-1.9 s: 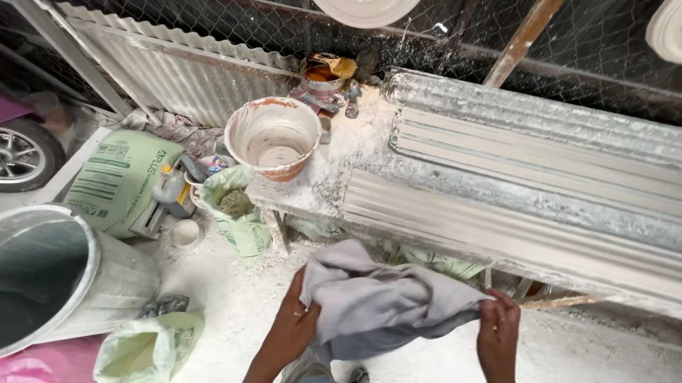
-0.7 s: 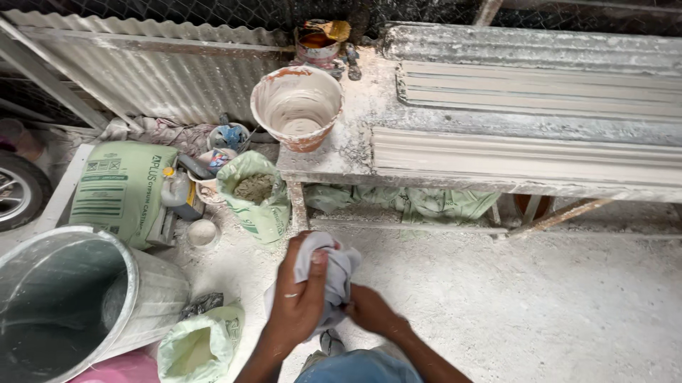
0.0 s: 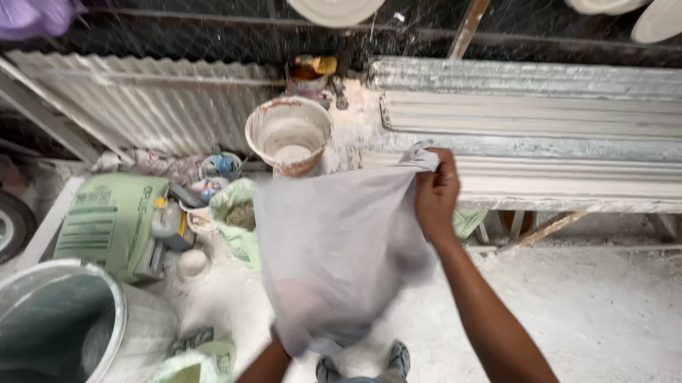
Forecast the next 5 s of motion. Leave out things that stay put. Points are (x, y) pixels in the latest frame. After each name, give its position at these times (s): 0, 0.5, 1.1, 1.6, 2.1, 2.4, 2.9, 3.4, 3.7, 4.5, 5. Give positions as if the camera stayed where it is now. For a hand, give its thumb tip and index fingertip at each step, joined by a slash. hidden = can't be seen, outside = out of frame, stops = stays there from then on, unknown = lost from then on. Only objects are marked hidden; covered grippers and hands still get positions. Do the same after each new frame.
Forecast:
light grey cloth: (341, 250) (374, 290) (354, 294) (339, 277) (398, 338) (342, 312) (355, 253) (385, 249) (380, 269) (367, 268) (345, 313)
left hand: (330, 263)/(353, 264) (353, 257)/(366, 237) (363, 287)/(356, 276) (352, 280)/(359, 280) (400, 311)/(410, 308) (354, 292)/(363, 287) (408, 229)/(415, 214) (389, 294)/(398, 266) (301, 205)/(341, 169) (349, 280)/(346, 269) (361, 292)/(353, 285)
right hand: (425, 164)/(421, 160) (376, 224)/(364, 218) (351, 278)/(356, 273) (348, 307)/(335, 301) (365, 311)/(349, 306) (405, 366)/(404, 354) (407, 252)/(398, 238) (415, 216)/(397, 207) (369, 264)/(353, 260) (361, 301)/(357, 308) (358, 260)/(351, 264)

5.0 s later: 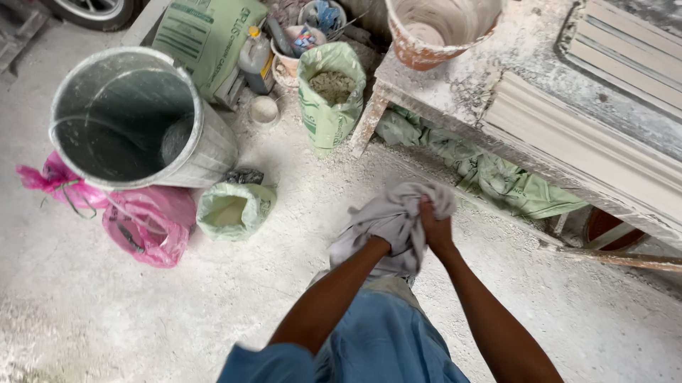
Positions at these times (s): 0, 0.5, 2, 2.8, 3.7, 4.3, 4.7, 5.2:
light grey cloth: (389, 229) (447, 190) outside outside hidden hidden hidden hidden
plaster-coated orange bucket: (442, 23) (442, 23) (442, 23) (442, 23) (442, 23) (420, 33) (408, 37) (409, 34)
flat rectangular plaster scraper: hidden hidden hidden hidden (483, 3) (483, 3) (472, 14) (480, 7)
left hand: (415, 219)/(409, 208) (406, 182)/(457, 192) outside outside (386, 92)/(375, 91) (409, 99)/(405, 110) (388, 100)/(384, 112) (395, 103)/(390, 110)
right hand: (430, 189)/(419, 189) (490, 210)/(465, 198) outside (586, 155)/(587, 146) (507, 81)/(501, 78) (491, 59)/(488, 52) (486, 68)/(477, 62) (489, 50)/(484, 48)

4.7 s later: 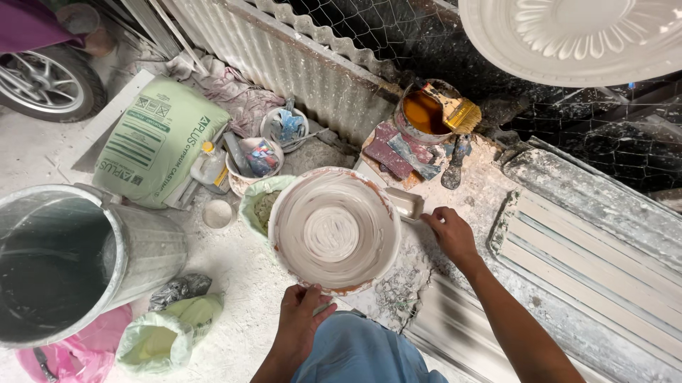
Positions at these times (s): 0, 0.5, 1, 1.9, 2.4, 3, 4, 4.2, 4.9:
plaster-coated orange bucket: (335, 230) (334, 229) (333, 227) (248, 141) (245, 134) (255, 160) (253, 152) stops
flat rectangular plaster scraper: (405, 202) (410, 201) (387, 245) (242, 155) (246, 143) (260, 163) stops
putty knife with purple and yellow handle: hidden hidden hidden hidden hidden hidden hidden (403, 178) (380, 243)
left hand: (316, 283)/(314, 287) (323, 286)/(319, 287) (330, 280)/(330, 281) (242, 188)/(255, 189) (254, 158)/(252, 160) (257, 180)/(251, 181) (394, 181)/(389, 169) (404, 188)/(404, 174) (402, 315)/(410, 299)
right hand: (431, 225)/(422, 217) (432, 212)/(428, 208) (425, 256)/(421, 252) (346, 202)/(351, 199) (376, 275)/(380, 273) (375, 296)/(365, 300) (397, 323)/(394, 320) (404, 316)/(402, 313) (390, 252)/(373, 257)

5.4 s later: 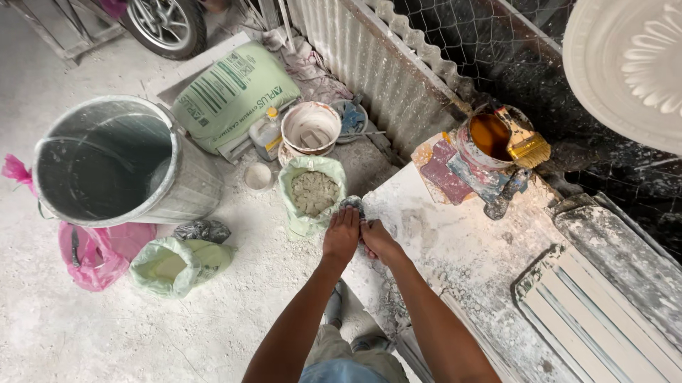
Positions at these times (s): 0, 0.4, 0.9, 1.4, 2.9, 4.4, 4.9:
putty knife with purple and yellow handle: (355, 213) (381, 233) (374, 231) (365, 238) (345, 202) (461, 279) (472, 272)
left hand: (358, 221)/(357, 198) (382, 252)/(371, 219) (373, 245)/(374, 223) (365, 241)/(374, 245) (349, 184)/(356, 186) (445, 300)/(470, 283) (443, 292)/(473, 280)
right hand: (357, 213)/(357, 229) (387, 244)/(392, 238) (382, 260)/(381, 237) (375, 261)/(370, 269) (474, 346)/(466, 340) (507, 290)/(507, 282) (509, 290)/(515, 279)

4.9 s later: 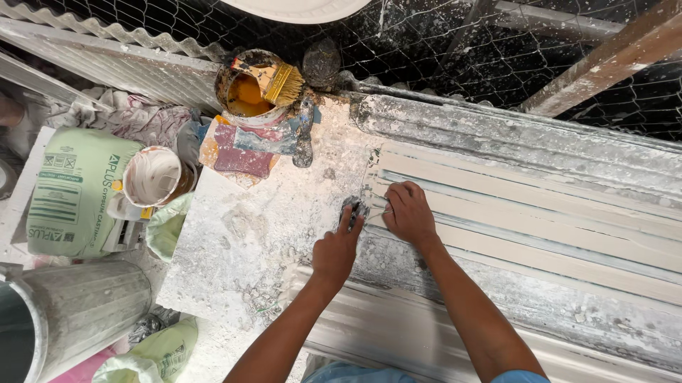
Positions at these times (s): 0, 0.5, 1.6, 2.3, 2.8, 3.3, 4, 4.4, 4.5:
putty knife with purple and yellow handle: (353, 214) (354, 202) (359, 188) (357, 186) (361, 175) (363, 170) (365, 160) (368, 160) (376, 156)
left hand: (340, 249)/(357, 220) (350, 239)/(359, 208) (348, 224)/(362, 193) (354, 210)/(364, 186) (359, 203)/(366, 178) (367, 199)/(368, 175) (356, 191)/(368, 164) (366, 193)/(377, 164) (365, 188)/(377, 164)
right hand: (389, 208)/(388, 195) (389, 212)/(390, 194) (387, 209)/(387, 196) (371, 196)/(373, 169) (373, 194)/(396, 173) (375, 196)/(397, 177) (371, 198)/(393, 185) stops

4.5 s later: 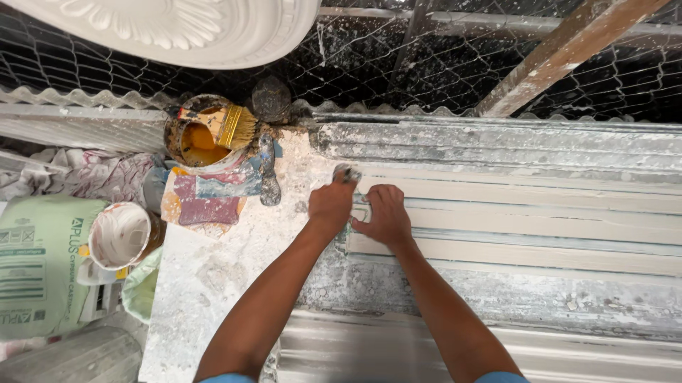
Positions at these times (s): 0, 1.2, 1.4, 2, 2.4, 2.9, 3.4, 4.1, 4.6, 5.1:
putty knife with purple and yellow handle: (345, 177) (338, 255) (334, 259) (344, 253) (346, 252) (348, 254) (390, 246) (350, 249) (375, 251) (381, 250)
left hand: (341, 211)/(348, 185) (315, 279)/(344, 261) (313, 278)/(346, 265) (320, 265)/(354, 267) (329, 263)/(361, 264) (327, 262)/(357, 263) (366, 258)/(392, 259) (326, 259)/(355, 261) (355, 264)/(380, 263) (365, 262)/(385, 264)
right hand: (348, 221)/(367, 200) (460, 266)/(478, 240) (456, 266)/(476, 238) (451, 275)/(474, 239) (450, 276)/(473, 242) (449, 272)/(473, 238) (449, 271)/(473, 236) (448, 273)/(468, 240) (447, 273)/(468, 241) (443, 279)/(470, 242)

